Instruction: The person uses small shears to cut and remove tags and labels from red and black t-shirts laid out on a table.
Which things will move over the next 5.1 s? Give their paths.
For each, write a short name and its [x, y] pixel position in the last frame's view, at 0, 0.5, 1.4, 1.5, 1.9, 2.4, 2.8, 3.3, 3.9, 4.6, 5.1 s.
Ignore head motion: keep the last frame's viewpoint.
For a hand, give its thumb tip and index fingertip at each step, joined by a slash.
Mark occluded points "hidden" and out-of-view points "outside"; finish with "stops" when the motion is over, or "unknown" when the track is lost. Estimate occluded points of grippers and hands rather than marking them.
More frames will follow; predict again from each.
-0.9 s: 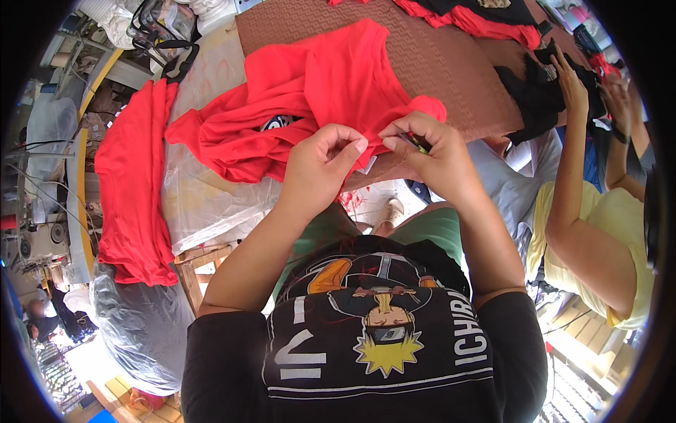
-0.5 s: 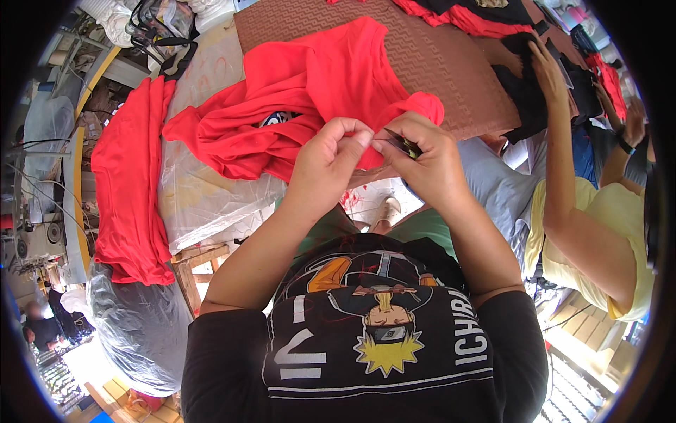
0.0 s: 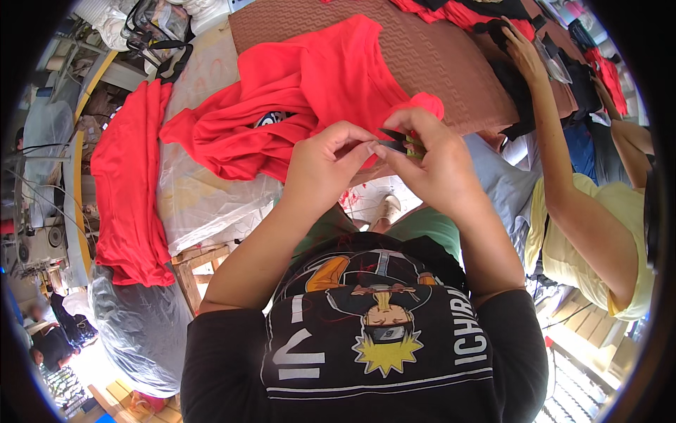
red t-shirt with labels: [306, 97] [299, 98] [271, 39] [279, 26] [315, 98] [319, 95] [344, 95] [317, 106] [307, 99] [316, 97] [330, 93]
small thread shears: [405, 144] [404, 152] hidden hidden [516, 103] [464, 104] [558, 113] [457, 93] [402, 109] [408, 113] [404, 125]
right hand: [394, 151]/[396, 128] [396, 156]/[401, 141] unknown

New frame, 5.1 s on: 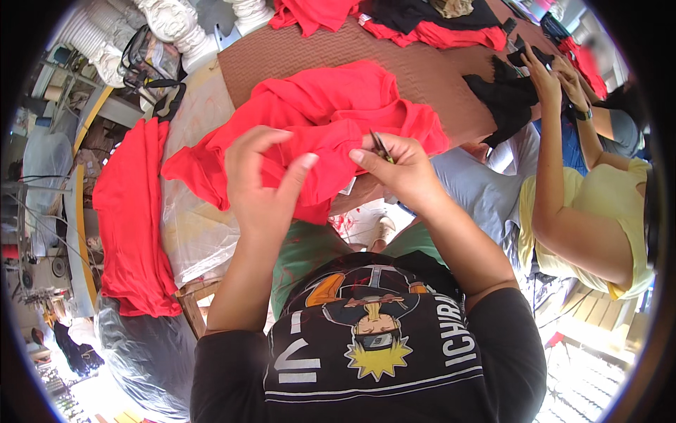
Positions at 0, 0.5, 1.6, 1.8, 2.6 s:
small thread shears: [383, 151] [376, 161] [381, 149] [372, 147] [368, 145]
left hand: [311, 158]/[288, 137] [343, 169]/[338, 140] [364, 157]/[364, 147] [361, 157]/[361, 146] [358, 154]/[357, 143]
right hand: [350, 156]/[346, 157] [346, 163]/[344, 166] [370, 156]/[378, 144] [363, 158]/[374, 147] [362, 154]/[372, 147]

